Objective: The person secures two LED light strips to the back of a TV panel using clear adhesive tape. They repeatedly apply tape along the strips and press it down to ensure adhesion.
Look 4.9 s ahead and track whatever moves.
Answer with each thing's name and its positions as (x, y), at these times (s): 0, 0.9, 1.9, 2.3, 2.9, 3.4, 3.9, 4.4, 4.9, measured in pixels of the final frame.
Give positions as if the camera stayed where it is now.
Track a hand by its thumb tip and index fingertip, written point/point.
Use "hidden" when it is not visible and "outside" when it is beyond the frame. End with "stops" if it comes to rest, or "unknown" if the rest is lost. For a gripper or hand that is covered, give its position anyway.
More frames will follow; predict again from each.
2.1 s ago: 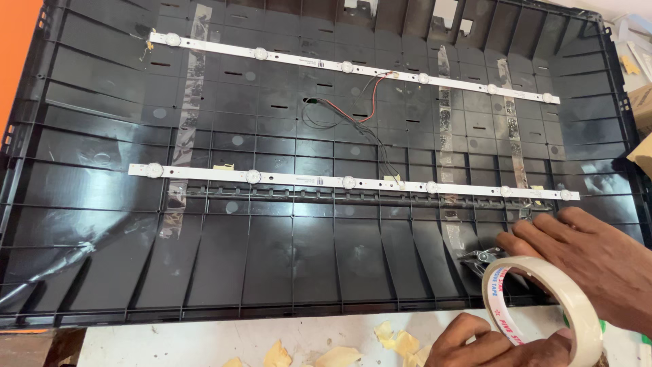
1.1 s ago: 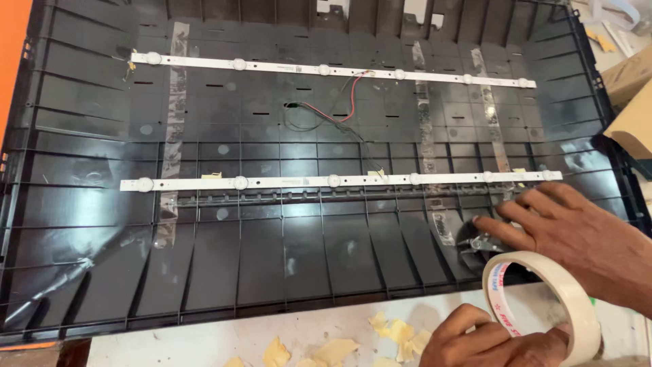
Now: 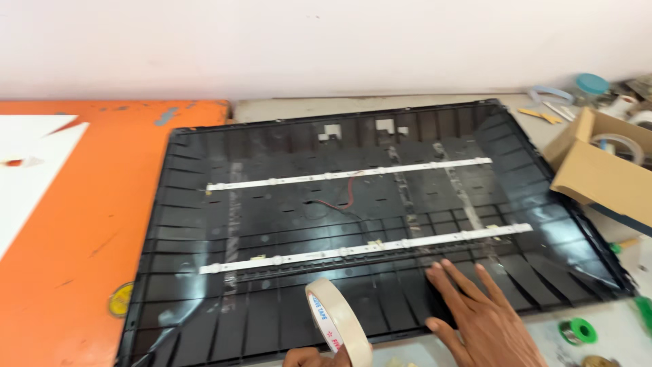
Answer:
roll of clear adhesive tape: (338, 324) (413, 317) (403, 364) (387, 363) (364, 278) (379, 271) (375, 261) (371, 248) (370, 246)
left hand: (349, 346)/(345, 326) (412, 351)/(418, 337) (343, 306)/(357, 332) (343, 307)/(346, 314) (345, 138)/(346, 143) (345, 135)/(337, 139) (340, 149)/(333, 150) (341, 148)/(337, 150) (345, 149)/(333, 153)
right hand: (432, 319)/(436, 266) (450, 349)/(441, 324) outside outside (370, 289)/(367, 295) (388, 282)/(379, 282) (378, 259)/(375, 260) (372, 247)/(372, 250) (369, 244)/(369, 248)

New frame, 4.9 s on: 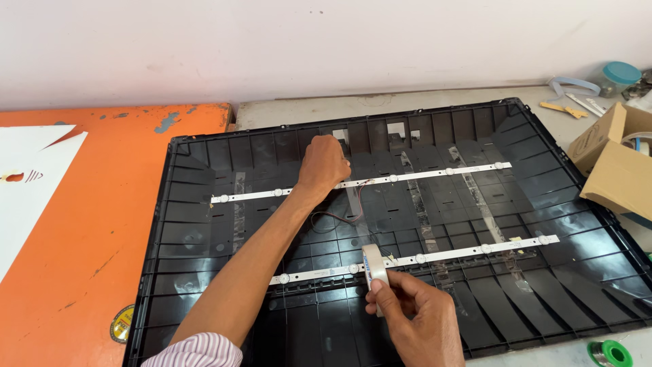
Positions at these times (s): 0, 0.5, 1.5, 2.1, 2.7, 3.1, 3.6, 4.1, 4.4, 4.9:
roll of clear adhesive tape: (375, 278) (374, 281) (373, 285) (370, 286) (378, 294) (390, 317) (400, 350) (391, 347) stops
left hand: (344, 164)/(332, 170) (346, 162)/(339, 158) (348, 192)/(348, 170) (351, 219)/(356, 188) (348, 222)/(356, 196) (350, 221)/(358, 195) (352, 221)/(360, 196) (355, 220)/(359, 196) (356, 225)/(360, 196) (358, 232)/(358, 193)
right hand: (374, 278)/(373, 279) (372, 281)/(373, 280) (370, 281)/(372, 284) (367, 280)/(368, 288) (387, 294)/(381, 305) (398, 318)/(398, 332) (416, 347)/(411, 344) (397, 326)/(400, 316) (394, 324)/(394, 315) (394, 324)/(394, 328)

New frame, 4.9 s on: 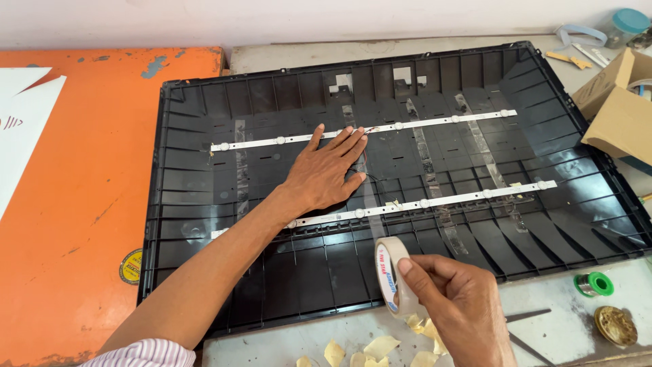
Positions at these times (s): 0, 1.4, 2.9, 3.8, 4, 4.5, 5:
roll of clear adhesive tape: (397, 277) (401, 274) (408, 290) (394, 272) stops
left hand: (363, 178)/(362, 138) (354, 223)/(368, 198) (355, 249)/(373, 229) (358, 254)/(371, 235) (360, 259)/(372, 237) (357, 265)/(382, 243) (361, 276)/(384, 262)
right hand: (402, 258)/(401, 263) (402, 272)/(400, 286) (415, 286)/(414, 263) (403, 302)/(430, 244) (411, 292)/(433, 238) stops

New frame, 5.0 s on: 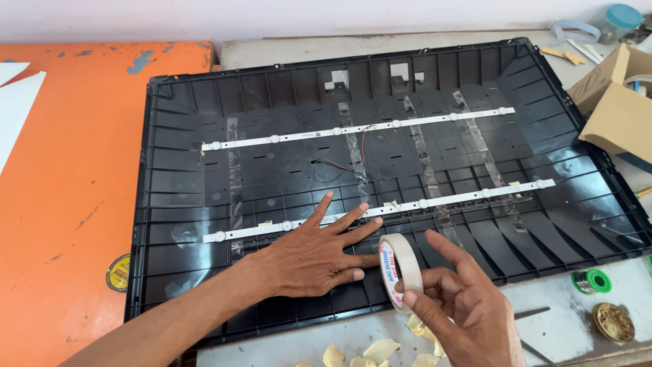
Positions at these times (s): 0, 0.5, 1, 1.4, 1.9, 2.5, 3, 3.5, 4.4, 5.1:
roll of clear adhesive tape: (400, 272) (397, 270) (390, 267) (379, 265) (376, 266) (372, 266) stops
small black-handled cutters: (526, 325) (526, 325) (526, 325) (526, 325) (526, 325) (518, 352) (484, 248) (458, 254) (443, 257) (447, 256)
left hand: (363, 277)/(386, 262) (368, 291)/(370, 245) (409, 304)/(397, 271) (395, 303)/(383, 275) (390, 305)/(373, 271) (386, 302)/(367, 271) (385, 295)/(366, 265) (379, 296)/(361, 266) (387, 301)/(370, 272) (379, 300)/(362, 270)
right hand: (410, 294)/(433, 239) (409, 293)/(431, 235) (428, 329)/(445, 275) outside/(523, 326) outside/(510, 312) outside/(504, 335) (456, 247)/(434, 230) (436, 259)/(421, 244) (413, 251)/(418, 248) (421, 253)/(428, 251)

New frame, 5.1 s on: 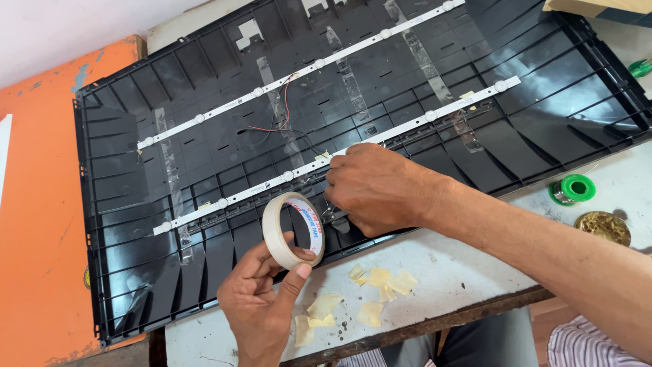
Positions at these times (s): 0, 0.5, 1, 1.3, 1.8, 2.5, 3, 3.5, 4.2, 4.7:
roll of clear adhesive tape: (293, 231) (291, 232) (288, 232) (288, 234) (286, 234) (287, 234) (285, 232) (279, 235) (232, 270) (236, 277)
small black-handled cutters: (333, 214) (336, 213) (334, 215) (330, 216) (340, 215) (342, 213) (338, 217) (340, 219) (419, 299) (408, 302)
left hand: (306, 265)/(288, 237) (298, 265)/(283, 238) (294, 267)/(278, 238) (294, 267)/(278, 238) (285, 267)/(271, 238) (284, 266)/(272, 237) (283, 264)/(272, 236) (270, 275)/(261, 241) (241, 313)/(215, 282) (257, 319)/(232, 290)
right hand: (357, 205)/(363, 202) (363, 209)/(365, 202) (364, 214)/(372, 209) (362, 215)/(372, 212) (368, 215)/(373, 206) (371, 208)/(379, 203) (372, 208)/(387, 208) (362, 217)/(371, 204) (423, 320)/(425, 276) (318, 285)/(325, 214)

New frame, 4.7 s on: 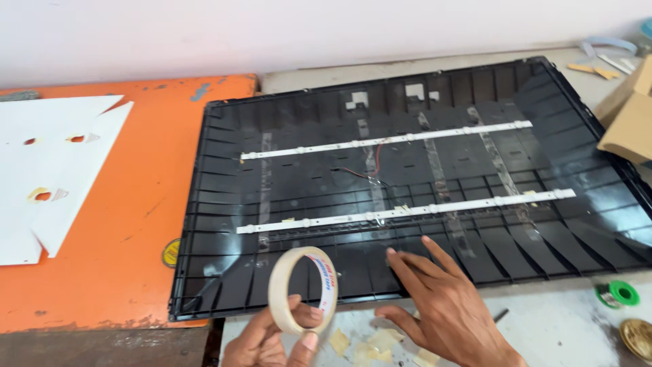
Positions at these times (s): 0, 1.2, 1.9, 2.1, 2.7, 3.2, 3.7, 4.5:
roll of clear adhesive tape: (303, 292) (381, 323) (367, 325) (367, 294) (359, 258) (361, 276) (359, 266) (355, 261)
left hand: (312, 335)/(297, 302) (334, 274)/(352, 281) (329, 247)/(327, 253) (336, 168)/(328, 175) (330, 114)/(315, 123) (319, 116)/(319, 121) (318, 122)/(316, 127) (330, 123)/(323, 127)
right hand: (380, 313)/(397, 254) (400, 358)/(395, 351) (369, 347)/(372, 342) (367, 328)/(368, 319) (364, 268)/(359, 268) (363, 283)/(364, 279) (360, 272)/(364, 270) (356, 265)/(359, 264)

